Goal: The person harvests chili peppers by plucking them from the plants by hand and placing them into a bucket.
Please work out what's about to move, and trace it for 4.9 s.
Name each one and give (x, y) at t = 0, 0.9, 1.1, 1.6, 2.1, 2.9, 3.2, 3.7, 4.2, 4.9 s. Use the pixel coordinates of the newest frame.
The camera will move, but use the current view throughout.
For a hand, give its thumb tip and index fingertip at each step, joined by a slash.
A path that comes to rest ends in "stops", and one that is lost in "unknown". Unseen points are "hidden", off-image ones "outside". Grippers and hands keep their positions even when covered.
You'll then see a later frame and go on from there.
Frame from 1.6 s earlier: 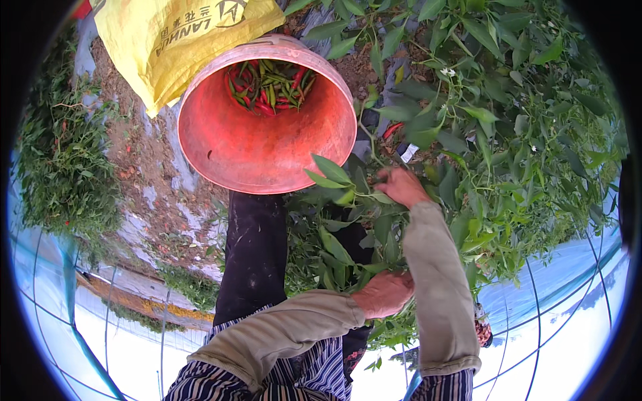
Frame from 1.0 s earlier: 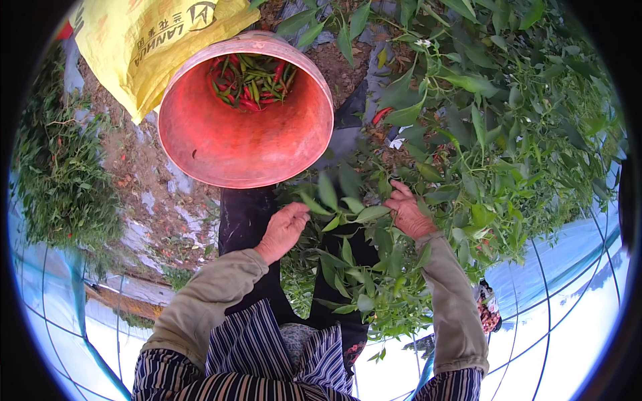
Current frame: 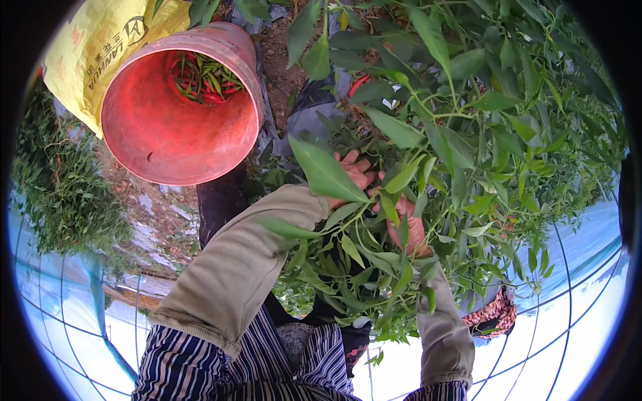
small chili sprig with a leaf: hidden hidden hidden hidden hidden hidden (275, 311) (269, 346) (269, 359) outside
left hand: (331, 145)/(344, 139) (339, 155)/(347, 142) (356, 186)/(365, 183) (276, 212)/(282, 215) (234, 258)/(241, 264) (311, 217)/(307, 211) (291, 290)/(297, 302) (285, 327)/(290, 334) (291, 368)/(293, 357) outside
right hand: (379, 205)/(380, 206) (396, 191)/(395, 197) (390, 198)/(382, 203) (381, 199)/(375, 188) (386, 193)/(383, 187) (375, 187)/(374, 192) (346, 192)/(344, 190) (370, 266)/(384, 242) (288, 381)/(291, 346) outside/(304, 400)

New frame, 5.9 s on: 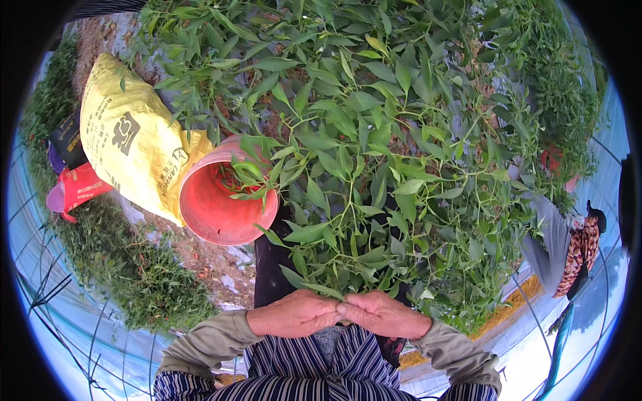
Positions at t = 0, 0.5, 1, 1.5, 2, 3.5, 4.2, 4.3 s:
small chili sprig with a leaf: (327, 294) (311, 327) (287, 368) (269, 372) (297, 313) hidden hidden hidden
left hand: (340, 321)/(336, 320) (302, 347)/(300, 343) (289, 385)/(289, 379) (271, 394)/(283, 393) (291, 341)/(289, 348) (230, 237)/(217, 221) (248, 247)/(253, 241) (252, 249)/(258, 243)
right hand: (339, 310)/(352, 316) (320, 348)/(334, 344) (295, 394)/(311, 389) (278, 385)/(288, 400) (298, 341)/(315, 343) (264, 174)/(266, 148) (356, 220)/(350, 231) (346, 231)/(341, 242)

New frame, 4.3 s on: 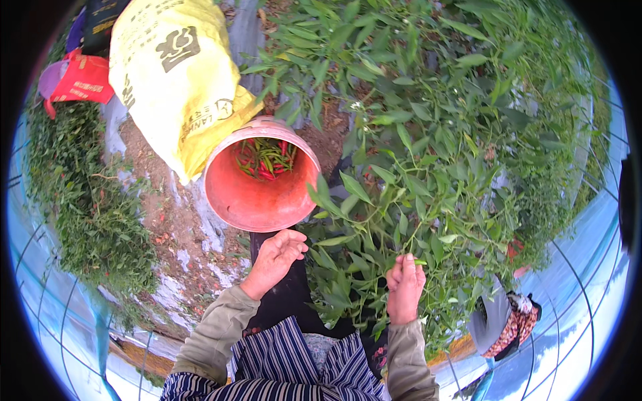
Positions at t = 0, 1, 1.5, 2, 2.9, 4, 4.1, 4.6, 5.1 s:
left hand: (299, 246)/(304, 241) (433, 200)/(443, 186) (387, 258)/(382, 252) (312, 217)/(316, 204) (338, 237)/(343, 224) (429, 186)/(424, 181) (442, 182)/(436, 176) (528, 143)/(524, 139) (517, 125)/(509, 129)
right hand: (408, 256)/(398, 264) (374, 206)/(378, 196) (352, 280)/(343, 267) (448, 232)/(448, 228) (410, 131)/(407, 114) (516, 116)/(518, 114) (522, 158)/(524, 153) (502, 196)/(493, 197) (467, 221)/(471, 205)

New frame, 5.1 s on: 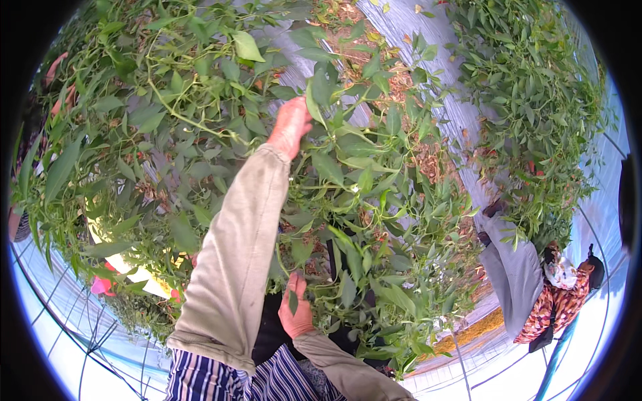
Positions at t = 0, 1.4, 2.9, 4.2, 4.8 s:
handful of green and red chili peppers: hidden hidden (294, 260) (202, 156) (250, 260)
left hand: (308, 92)/(317, 99) (257, 292)/(258, 281) (234, 279)/(234, 272) (316, 296)/(317, 281) (239, 354)/(252, 337)
right hand: (286, 297)/(295, 272) (361, 218)/(352, 217) (289, 252)/(280, 259) (202, 167)/(204, 172) (255, 261)/(238, 253)

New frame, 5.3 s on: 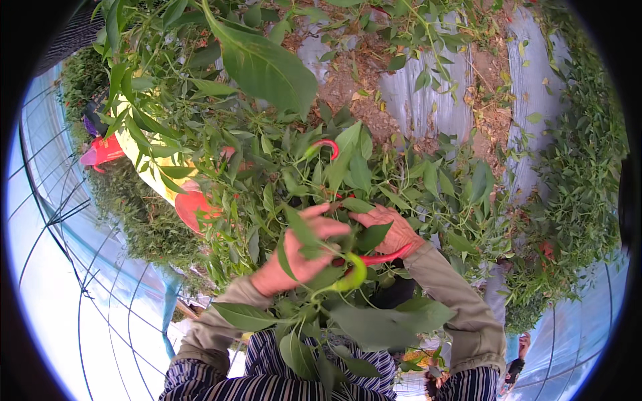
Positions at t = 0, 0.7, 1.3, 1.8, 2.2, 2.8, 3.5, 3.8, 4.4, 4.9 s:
red plastic bucket: (198, 208) (198, 208) (198, 208) (198, 208) (198, 208) (198, 208) (198, 208) (198, 208) (208, 206) (167, 211)
handful of green and red chili peppers: (394, 209) (497, 217) (358, 326) (396, 279) (367, 279) (387, 344) (251, 340) (167, 258) hidden hidden
left hand: (336, 249)/(343, 232) (356, 270)/(367, 264) (358, 261)/(376, 261) (358, 257)/(373, 256) (354, 258)/(373, 243) (353, 276)/(386, 253) (376, 295)/(389, 277) (362, 293)/(369, 268) (340, 274)/(343, 244) (362, 270)/(367, 242)
right hand: (369, 239)/(353, 216) (477, 199)/(470, 206) (350, 330)/(361, 322) (388, 280)/(387, 266) (364, 283)/(372, 269) (381, 336)/(391, 322) (230, 324)/(252, 304) (161, 263)/(166, 252) (209, 188)/(213, 174) (177, 213)/(188, 206)

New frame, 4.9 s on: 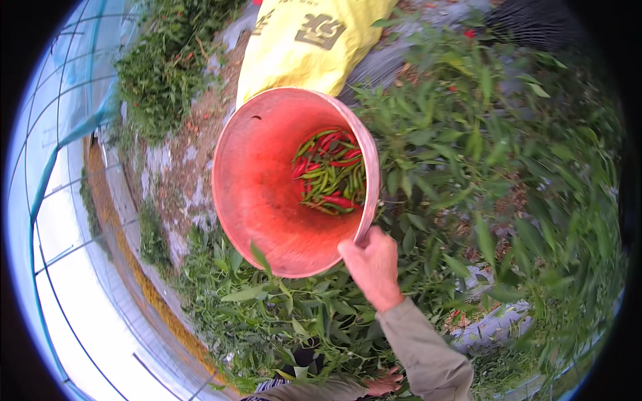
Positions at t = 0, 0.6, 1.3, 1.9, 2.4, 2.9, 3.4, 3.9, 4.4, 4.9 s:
red plastic bucket: (296, 181) outside (505, 399) (505, 360) (498, 344) stops
left hand: (393, 375)/(408, 364) (376, 370)/(392, 364) (364, 369)/(376, 364) (361, 383)/(382, 373) (367, 393)/(390, 380) outside/(410, 387) (406, 376)/(404, 370) (435, 327)/(427, 343) (384, 387)/(389, 382) (369, 394)/(374, 388)
right hand: (345, 241)/(354, 243) outside outside (481, 368)/(481, 365) (479, 353)/(475, 347) (417, 356)/(416, 355) (405, 373)/(410, 369) (413, 363)/(429, 350) (375, 375)/(369, 374) (427, 370)/(428, 366)

